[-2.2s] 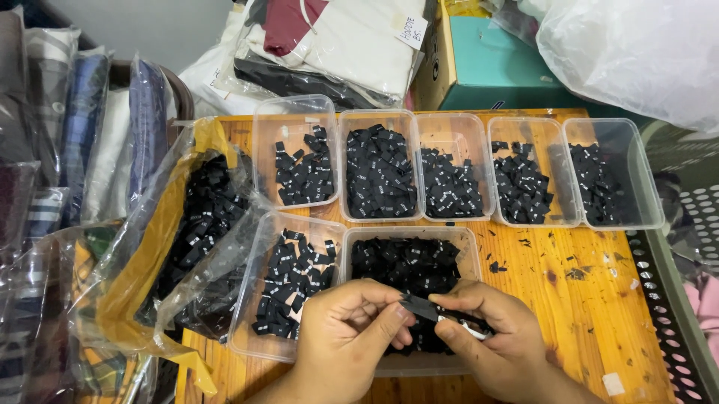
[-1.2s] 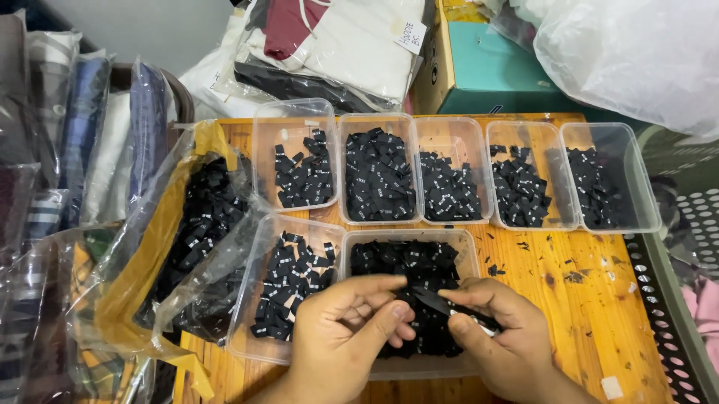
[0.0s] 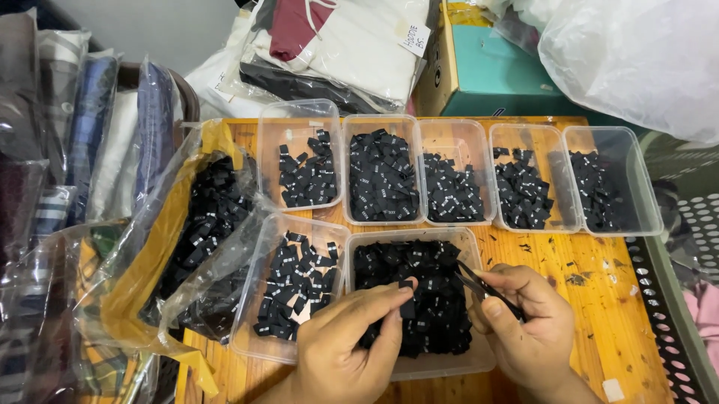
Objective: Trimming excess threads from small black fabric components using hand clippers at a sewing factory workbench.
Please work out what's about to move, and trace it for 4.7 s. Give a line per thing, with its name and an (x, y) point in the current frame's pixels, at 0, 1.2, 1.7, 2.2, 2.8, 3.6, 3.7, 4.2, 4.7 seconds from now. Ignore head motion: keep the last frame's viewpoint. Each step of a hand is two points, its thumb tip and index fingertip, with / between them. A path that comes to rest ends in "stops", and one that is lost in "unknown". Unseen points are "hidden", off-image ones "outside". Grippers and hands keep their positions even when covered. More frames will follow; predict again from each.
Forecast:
black thread clippers: (490, 291) (557, 272) (576, 223) (551, 227) (507, 272) (422, 321) (411, 321) (397, 339) (379, 304)
small black fabric label: (408, 305) (505, 256) hidden hidden hidden hidden hidden hidden hidden
left hand: (393, 306)/(407, 291) (422, 306)/(434, 292) (396, 291)/(406, 282) (351, 284)/(366, 280) (356, 283)/(366, 277) (278, 316)/(285, 318) (282, 316)/(284, 319) (273, 315)/(278, 313) (270, 308)/(274, 308)
right hand: (488, 302)/(482, 283) (518, 266)/(512, 268) (551, 213)/(551, 214) (532, 229)/(513, 228) (469, 269)/(477, 253) (414, 320)/(387, 294) (415, 326)/(384, 302) (412, 337)/(414, 330) (355, 321)/(359, 288)

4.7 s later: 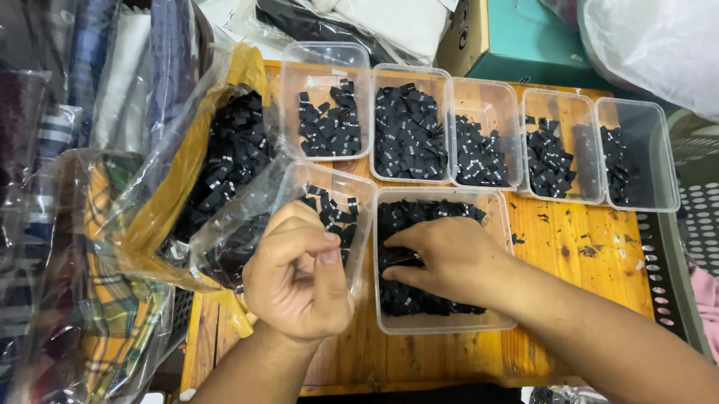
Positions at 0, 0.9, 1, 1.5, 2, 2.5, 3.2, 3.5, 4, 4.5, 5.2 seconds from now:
black thread clippers: (407, 260) (488, 215) (500, 219) (500, 237) (501, 231) (504, 248) (462, 242) (439, 251) (442, 260) stops
small black fabric label: hidden (444, 224) (452, 227) (426, 243) (420, 232) (432, 249) (419, 228) (411, 229) (413, 230) (415, 233) (414, 236)
left hand: (328, 243)/(332, 244) (373, 236)/(381, 230) (400, 242)/(406, 224) (428, 253)/(423, 241) (403, 236)/(399, 226) (423, 253)/(431, 243) (417, 240)/(421, 225) (413, 239)/(416, 227) (411, 238)/(416, 233) stops
right hand: (383, 275)/(385, 244) (435, 240)/(438, 229) (443, 243)/(448, 235) (438, 248)/(432, 243) (445, 240)/(437, 230) (443, 250)/(439, 246) (475, 249)/(437, 237) (444, 266)/(435, 233) (442, 274)/(444, 255) stops

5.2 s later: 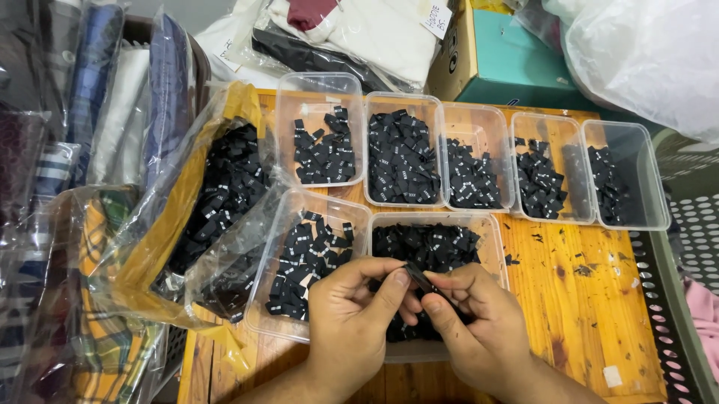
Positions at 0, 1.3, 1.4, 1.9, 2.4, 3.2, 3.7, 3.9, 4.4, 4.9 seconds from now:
black thread clippers: (434, 291) (436, 293) (433, 277) (466, 295) (441, 304) (476, 295) (482, 289) (477, 290) (461, 289) (434, 297)
small black fabric label: (406, 267) (412, 275) (412, 273) (390, 281) (394, 291) (418, 298) (422, 282) (426, 283) (413, 273) (406, 278)
left hand: (403, 275)/(409, 269) (410, 281)/(415, 281) (410, 280)/(416, 278) (382, 259)/(395, 256) (383, 265)/(398, 265) (403, 302)/(415, 279) (412, 280)/(416, 283) (420, 288)/(418, 286) (409, 282)/(415, 275) (403, 285)/(409, 282)
right hand: (430, 304)/(431, 285) (434, 303)/(435, 287) (444, 296)/(442, 283) (426, 300)/(432, 274) (399, 308)/(411, 289) (425, 303)/(433, 295) (435, 296)/(442, 277) (434, 294)/(437, 285) (468, 297)/(435, 283) (436, 310)/(421, 299)

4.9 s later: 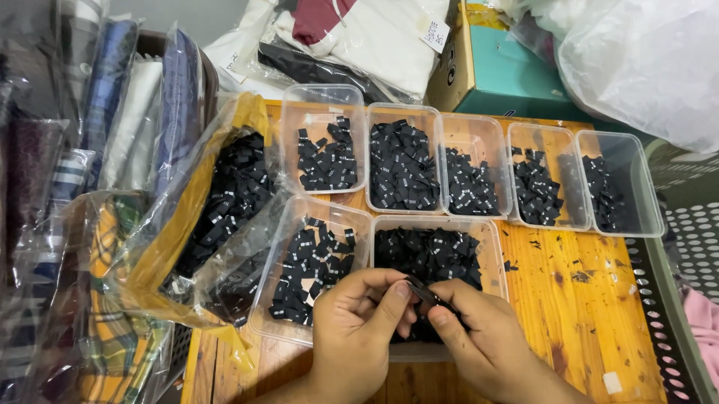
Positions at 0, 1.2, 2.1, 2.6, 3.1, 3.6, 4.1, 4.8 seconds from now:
black thread clippers: (434, 300) (435, 302) (441, 289) (454, 303) (446, 302) (455, 299) (456, 308) (474, 295)
small black fabric label: (407, 281) (408, 284) (414, 280) (418, 286) (417, 288) (416, 291) (430, 311) (423, 294)
left hand: (404, 287)/(409, 284) (405, 290)/(411, 289) (408, 288)/(415, 279) (408, 289)/(416, 280) (426, 308)/(432, 292) (407, 293)/(406, 285) (426, 312)/(438, 299) (415, 300)/(413, 293)
right hand: (436, 312)/(421, 302) (435, 312)/(422, 301) (448, 302)/(429, 297) (416, 315)/(420, 290) (418, 317)/(446, 326) (420, 313)/(421, 302) (428, 317)/(431, 310) (436, 302)/(436, 296)

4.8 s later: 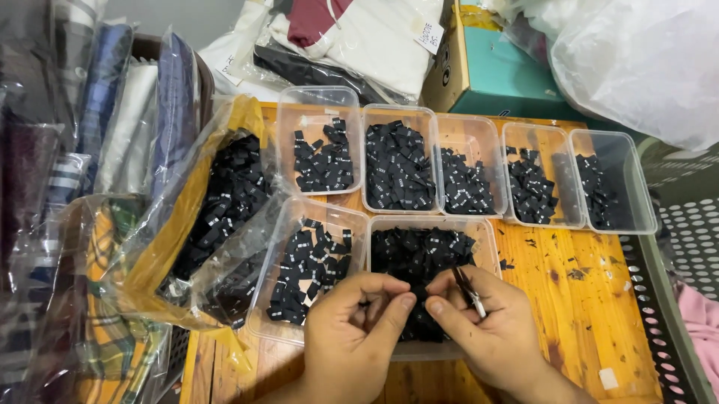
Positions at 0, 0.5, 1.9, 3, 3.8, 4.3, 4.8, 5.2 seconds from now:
black thread clippers: (470, 293) (458, 293) (409, 300) (641, 318) (459, 287) (406, 278) (389, 280) (476, 263)
small black fabric label: (419, 293) (405, 285) (393, 286) hidden (312, 267) (300, 271) (291, 271) (311, 283)
small black fabric label: hidden hidden hidden hidden hidden hidden (312, 276) (332, 288)
left hand: (411, 298)/(409, 292) (402, 293)/(407, 289) (390, 295)/(393, 292) (319, 268)/(324, 258) (294, 240)/(310, 253) (289, 256)/(302, 243) (251, 255)/(293, 242) (279, 259)/(325, 260)
right hand: (432, 301)/(432, 294) (442, 298)/(423, 291) (417, 314)/(402, 310) (618, 321)/(640, 304) outside (405, 315)/(420, 294) (387, 313)/(400, 290) (420, 296)/(470, 285)

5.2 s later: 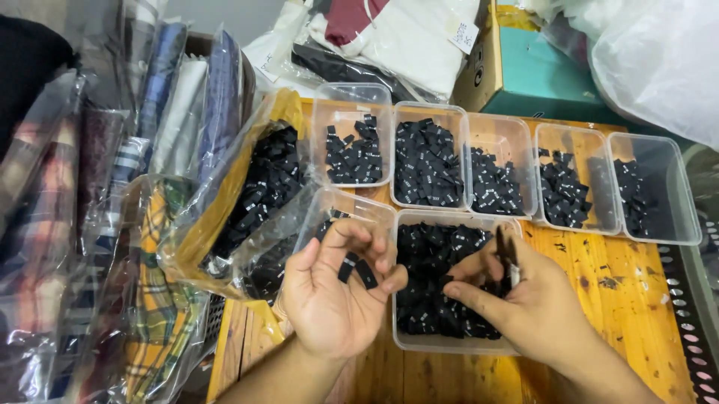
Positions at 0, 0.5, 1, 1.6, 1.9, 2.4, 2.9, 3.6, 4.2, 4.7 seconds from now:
black thread clippers: (508, 260) (535, 257) (526, 275) (451, 276) (444, 279) (441, 288) (441, 288) (441, 289) (442, 287) (483, 274)
small black fabric label: (347, 267) (377, 282) hidden hidden hidden hidden hidden hidden hidden hidden
small black fabric label: (366, 274) (391, 289) (390, 296) hidden hidden hidden hidden hidden hidden hidden
small black fabric label: (446, 282) (456, 275) (445, 281) (414, 260) (418, 266) (415, 272) (416, 272) (417, 274) (419, 273) (428, 276)
left hand: (318, 243)/(361, 246) (384, 255)/(407, 260) (442, 293)/(445, 280) (408, 266)/(412, 257) (414, 272)/(418, 269) (415, 276)/(418, 270) (417, 278)/(418, 271) (416, 280)/(419, 275) (419, 278)/(422, 276) (432, 289)/(432, 257)
right hand: (449, 290)/(500, 282) (459, 285)/(510, 275) (450, 290)/(501, 289) (465, 290)/(438, 274) (454, 296)/(437, 273) (446, 301)/(433, 290) (445, 300)/(432, 290) (446, 300)/(430, 295) (448, 297)/(434, 299) (470, 278)/(454, 276)

